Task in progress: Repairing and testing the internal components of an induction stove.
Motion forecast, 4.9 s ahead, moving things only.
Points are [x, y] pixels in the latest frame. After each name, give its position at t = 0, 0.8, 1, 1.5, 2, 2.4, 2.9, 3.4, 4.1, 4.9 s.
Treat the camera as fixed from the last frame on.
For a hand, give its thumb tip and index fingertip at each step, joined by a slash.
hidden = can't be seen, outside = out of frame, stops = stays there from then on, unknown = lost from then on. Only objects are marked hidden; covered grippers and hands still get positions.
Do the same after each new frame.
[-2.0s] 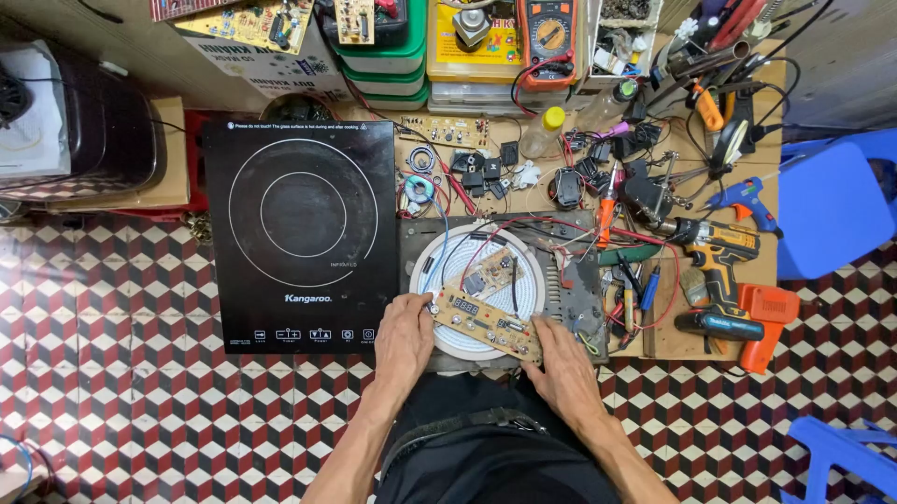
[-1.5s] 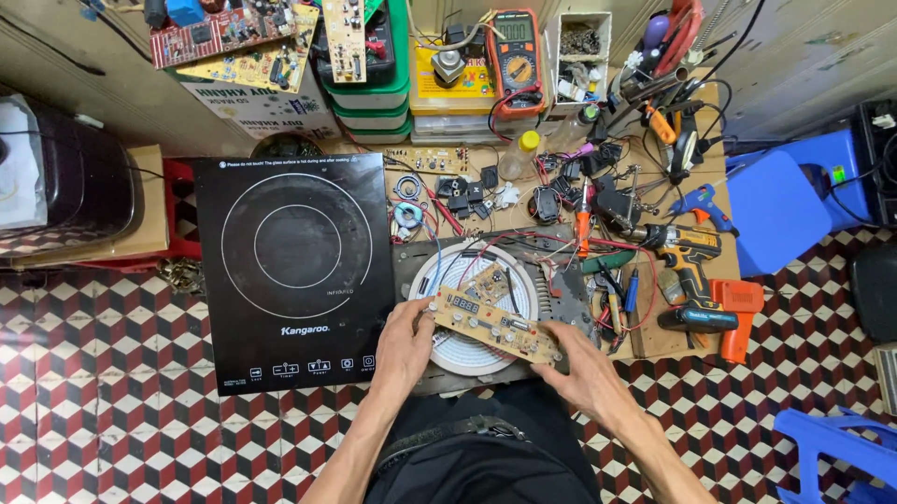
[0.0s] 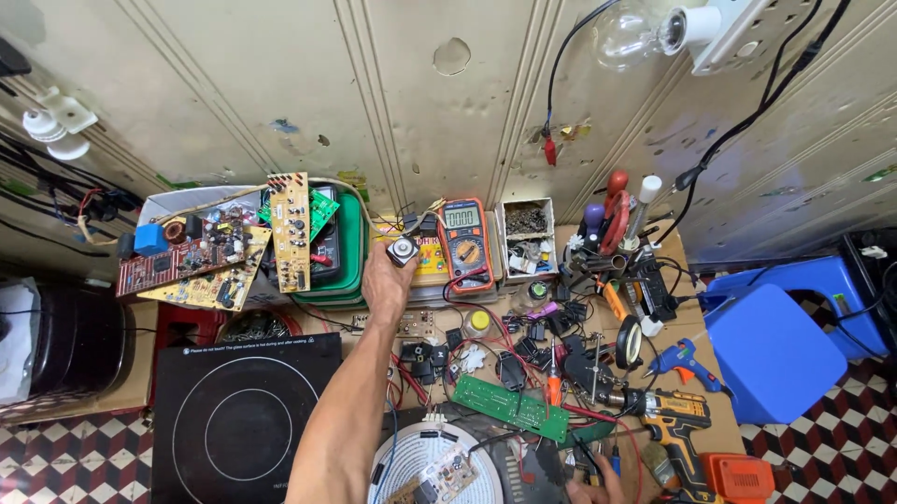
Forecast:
small black and silver round lens: [402, 252] outside outside outside outside outside outside outside [418, 262] [372, 298]
long power circuit board with blue wire: [435, 482] [435, 482] [435, 482] [435, 482] [435, 482] [435, 482] [435, 482] [435, 482] [435, 482] outside
left hand: [418, 257]/[391, 241] [404, 455]/[443, 447] outside outside outside outside outside outside [428, 269]/[412, 240] outside
right hand: [575, 478]/[599, 457] outside/[452, 434] outside outside outside outside outside outside outside outside

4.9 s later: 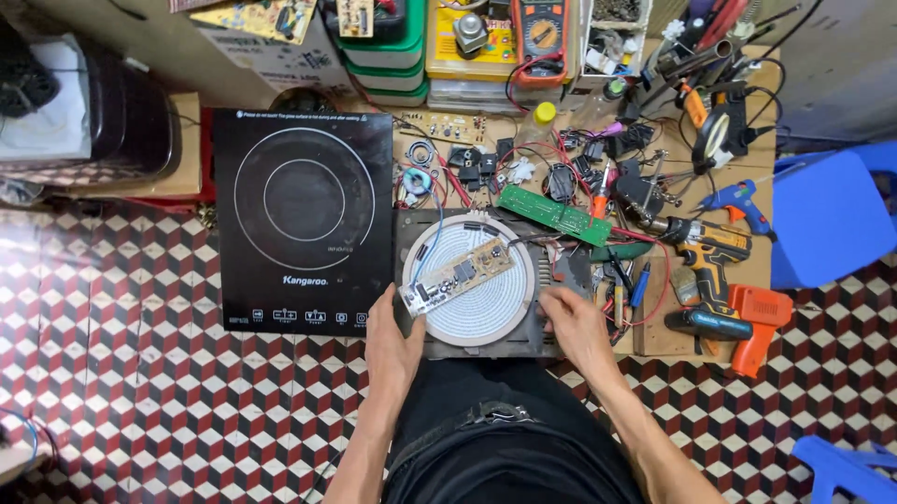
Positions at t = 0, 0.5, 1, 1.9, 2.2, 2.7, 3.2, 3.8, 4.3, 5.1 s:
long power circuit board with blue wire: [458, 276] [463, 275] [467, 280] [487, 269] [485, 272] [487, 270] [484, 272] [483, 277] [484, 273] [487, 271]
left hand: [419, 315]/[390, 284] [427, 314]/[401, 278] [441, 316]/[411, 285] [448, 322]/[417, 287] [433, 322]/[420, 293] [425, 316]/[418, 297] [417, 315]/[413, 299] [417, 320]/[416, 303] [453, 318]/[411, 297] [454, 301]/[433, 299]
right hand: [543, 299]/[540, 294] [521, 273]/[522, 262] [522, 263]/[521, 258] [549, 249]/[537, 240] [546, 252]/[535, 242] [546, 248]/[533, 240] [548, 247]/[536, 243] [544, 241]/[535, 244] [550, 247]/[542, 242] [538, 240]/[532, 241]

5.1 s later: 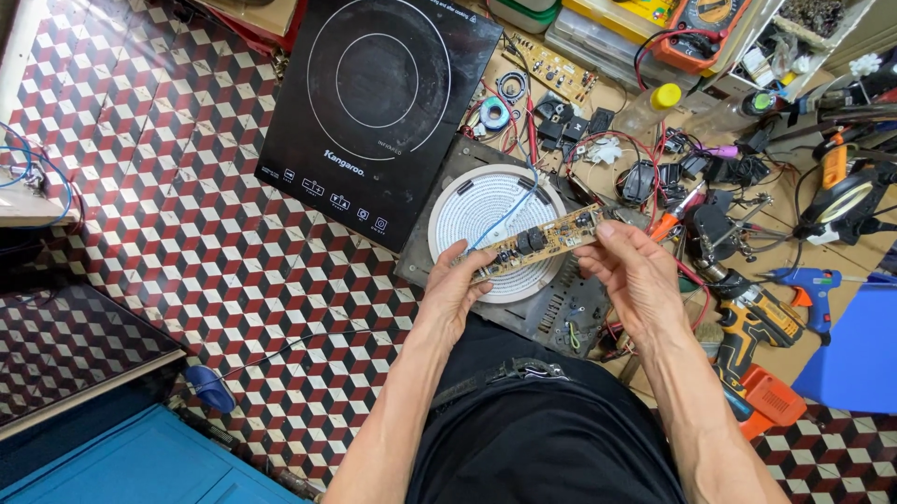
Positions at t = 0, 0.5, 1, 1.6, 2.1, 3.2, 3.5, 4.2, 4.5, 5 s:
long power circuit board with blue wire: [533, 242] [532, 246] [536, 250] [534, 251] [535, 252] [538, 253] [542, 255] [533, 255] [536, 255] [530, 262]
left hand: [490, 253]/[468, 244] [500, 265]/[469, 222] [500, 274]/[490, 248] [504, 280]/[499, 258] [504, 281]/[498, 266] [505, 282]/[500, 269] [510, 284]/[488, 250] [509, 294]/[504, 257] [500, 289]/[500, 256] [503, 283]/[504, 275]
right hand: [606, 230]/[599, 229] [611, 254]/[599, 241] [612, 258]/[596, 238] [611, 257]/[598, 235] [611, 259]/[597, 237] [612, 262]/[600, 239] [623, 256]/[614, 245] [610, 240]/[601, 237] [609, 225]/[599, 230] [595, 245]/[595, 240]

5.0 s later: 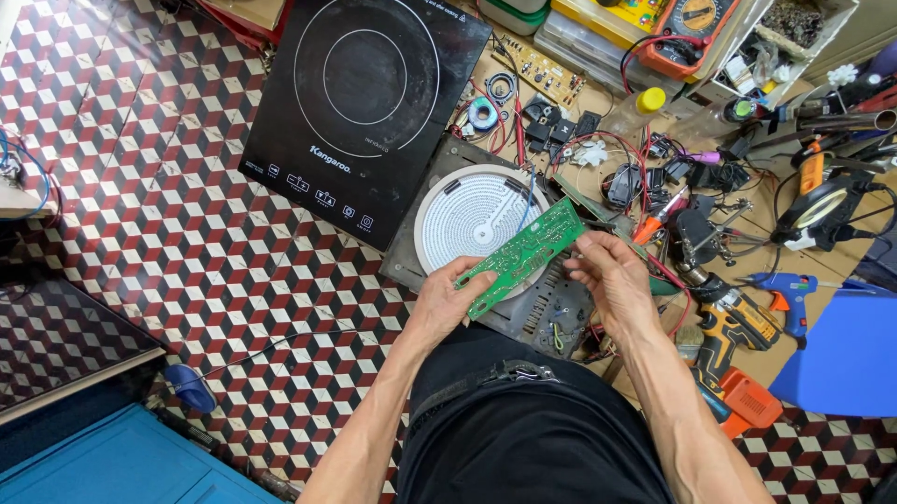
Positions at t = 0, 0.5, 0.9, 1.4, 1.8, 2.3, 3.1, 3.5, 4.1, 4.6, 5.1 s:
long power circuit board with blue wire: [520, 256] [525, 262] [526, 260] [529, 258] [532, 256] [546, 249] stops
left hand: [492, 276]/[494, 268] [494, 280]/[497, 274] [494, 282]/[496, 266] [493, 281]/[496, 267] [499, 272]/[501, 270] [512, 274]/[510, 259] stops

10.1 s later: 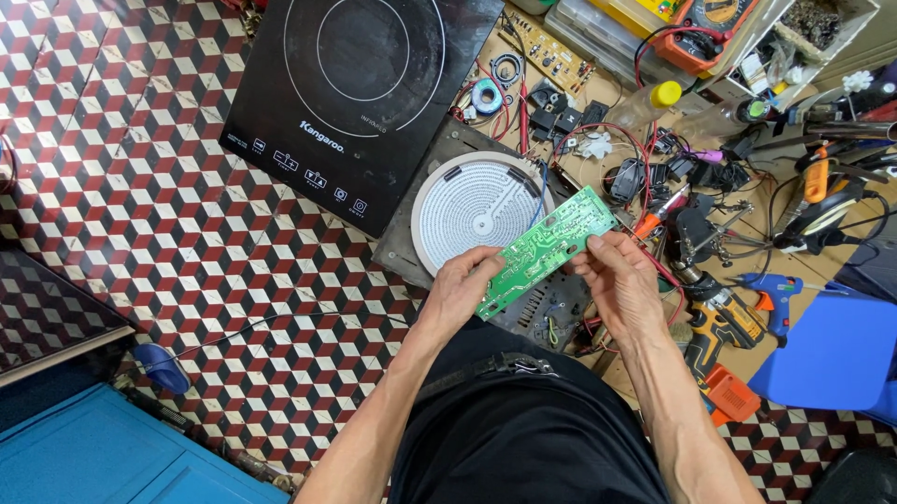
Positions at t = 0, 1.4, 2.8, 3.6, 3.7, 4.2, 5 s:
left hand: [500, 258]/[507, 259] [511, 279]/[515, 241] [491, 300]/[502, 266] [492, 298]/[491, 263] [492, 298]/[490, 263] [499, 302]/[493, 257] [517, 284]/[482, 235]
right hand: [597, 240]/[595, 241] [597, 239]/[588, 244] [584, 261]/[576, 231] [582, 265]/[574, 230] [583, 264]/[573, 229] [583, 266]/[573, 232] [586, 267]/[583, 233]

